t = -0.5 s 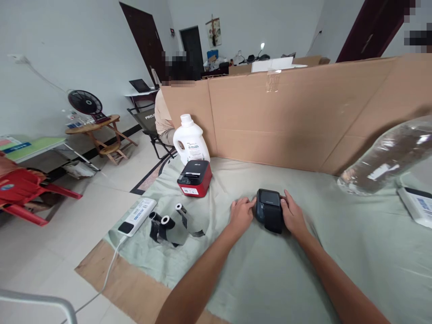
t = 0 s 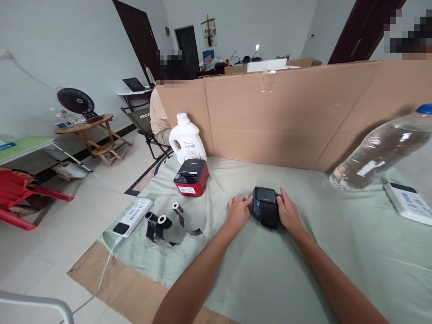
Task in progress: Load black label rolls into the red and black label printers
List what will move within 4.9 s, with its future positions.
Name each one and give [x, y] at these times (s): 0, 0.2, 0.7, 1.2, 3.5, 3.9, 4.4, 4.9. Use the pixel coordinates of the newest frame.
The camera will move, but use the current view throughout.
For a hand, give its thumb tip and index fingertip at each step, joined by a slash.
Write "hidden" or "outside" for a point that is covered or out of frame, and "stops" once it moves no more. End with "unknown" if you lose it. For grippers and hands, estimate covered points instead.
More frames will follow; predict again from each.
black label printer: [265, 207] [265, 207] [265, 206] [265, 207] [255, 207] [252, 209] [253, 207] [258, 213]
black label roll with white core: hidden hidden hidden hidden [162, 207] [152, 226] [139, 251] [139, 251]
black label roll with white core: [178, 208] [178, 208] [178, 208] [178, 208] [178, 208] [178, 208] [178, 206] [247, 181]
left hand: [245, 205]/[254, 197] [245, 205]/[254, 197] [245, 205]/[253, 197] [245, 205]/[253, 197] [257, 203]/[253, 197] [257, 202]/[254, 197] [258, 202]/[254, 196] [254, 203]/[250, 192]
right hand: [279, 196]/[278, 187] [279, 196]/[278, 186] [279, 196]/[278, 186] [278, 197]/[277, 186] [155, 210]/[158, 207] [143, 250]/[135, 257] [173, 208]/[175, 206] [248, 186]/[246, 183]

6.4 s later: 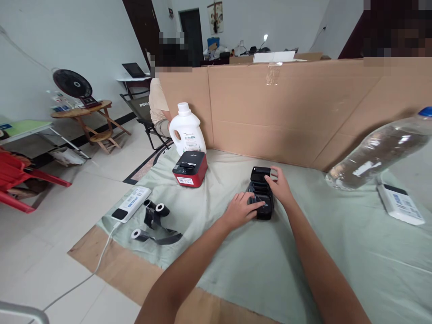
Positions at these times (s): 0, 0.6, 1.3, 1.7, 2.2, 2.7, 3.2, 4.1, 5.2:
black label printer: [261, 195] [261, 202] [301, 199] [357, 224] stops
red and black label printer: [190, 169] [190, 169] [190, 169] [190, 169] [190, 169] [197, 170] [261, 206] [263, 209] [268, 211]
black label roll with white core: hidden hidden hidden hidden hidden hidden hidden [264, 203] [249, 191]
left hand: [256, 211]/[264, 203] [257, 211]/[264, 205] [273, 248]/[281, 231] [273, 249]/[282, 234] [186, 164]/[186, 165] [186, 168]/[189, 162] [248, 209]/[243, 193] [245, 204]/[247, 191] [243, 206]/[246, 196]
right hand: [266, 176]/[269, 168] [264, 189]/[262, 181] [294, 194]/[305, 181] [346, 212]/[366, 203] [237, 188]/[239, 172] [194, 185]/[205, 164] [258, 227]/[274, 201] [262, 228]/[279, 203] [249, 195]/[244, 190]

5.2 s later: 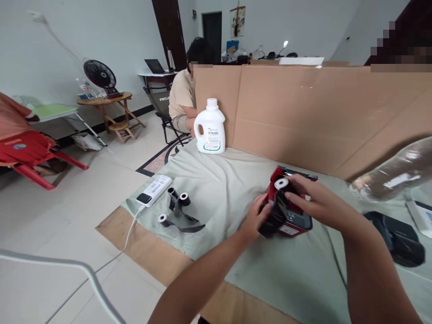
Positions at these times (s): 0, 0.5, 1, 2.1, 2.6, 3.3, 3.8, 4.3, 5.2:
red and black label printer: [294, 212] hidden hidden [293, 206] [291, 203] [288, 204] [285, 206] [285, 207] [247, 173]
black label roll with white core: [184, 199] [184, 199] [185, 201] [285, 196] [289, 205] hidden hidden hidden hidden
black label roll with white core: [281, 188] [205, 177] [206, 178] [206, 178] [206, 178] [206, 178] [206, 178] [195, 186] [194, 194]
right hand: [283, 192]/[276, 187] [204, 179]/[205, 176] [184, 205]/[184, 201] [291, 198]/[283, 195] [293, 195]/[290, 199] [303, 206]/[307, 191] [314, 211]/[306, 197] [309, 211]/[303, 198] [245, 189]/[266, 166]

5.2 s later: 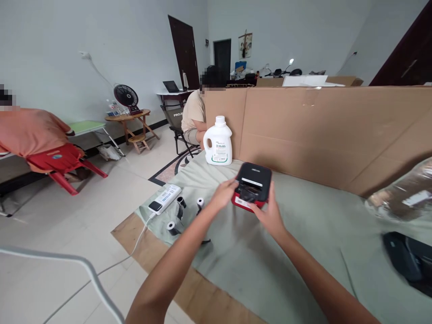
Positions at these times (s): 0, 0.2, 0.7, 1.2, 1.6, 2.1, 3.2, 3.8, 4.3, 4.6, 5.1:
black label printer: [410, 259] [410, 259] [410, 259] [362, 239] [331, 227] [288, 215] stops
red and black label printer: [252, 185] [223, 173] [214, 176] stops
left hand: [238, 183]/[242, 179] [213, 168]/[217, 170] [199, 166]/[201, 165] [286, 299]/[295, 272] unknown
right hand: [249, 201]/[271, 180] [220, 183]/[239, 165] [219, 186]/[234, 170] unknown

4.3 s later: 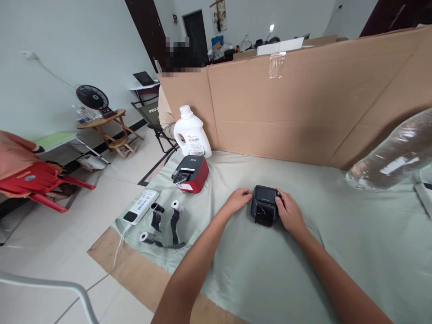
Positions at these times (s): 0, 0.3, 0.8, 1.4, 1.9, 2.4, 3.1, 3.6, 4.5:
black label printer: [265, 205] [264, 205] [264, 205] [264, 206] [263, 207] [263, 206] [259, 210] [255, 205] hidden
black label roll with white core: [146, 238] [146, 238] [146, 238] [146, 238] [146, 238] [146, 238] [146, 238] [146, 238] [250, 192]
black label roll with white core: hidden hidden hidden hidden hidden [266, 194] [248, 180] [192, 203] [192, 203]
right hand: [277, 197]/[274, 189] [278, 197]/[274, 189] [278, 197]/[273, 188] [279, 198]/[274, 187] [279, 189]/[273, 182] [273, 187]/[273, 187] [246, 179]/[248, 176] [188, 205]/[190, 201] [246, 196]/[246, 190]

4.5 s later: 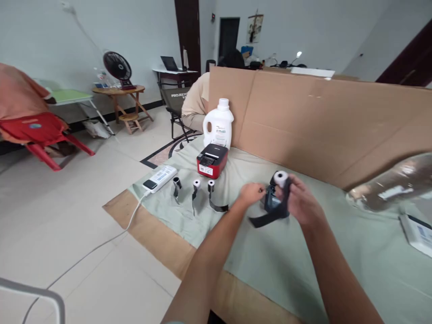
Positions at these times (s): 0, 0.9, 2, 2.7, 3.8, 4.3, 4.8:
black label printer: hidden [280, 201] [280, 203] [388, 241] [391, 243] stops
red and black label printer: [213, 160] [213, 160] [213, 160] [213, 160] [213, 160] [255, 171] [284, 199]
black label roll with white core: [281, 183] [276, 195] hidden hidden hidden hidden hidden
right hand: [281, 184]/[277, 180] [282, 193]/[281, 192] [274, 195]/[282, 188] [370, 227]/[390, 223] [211, 175]/[222, 158] unknown

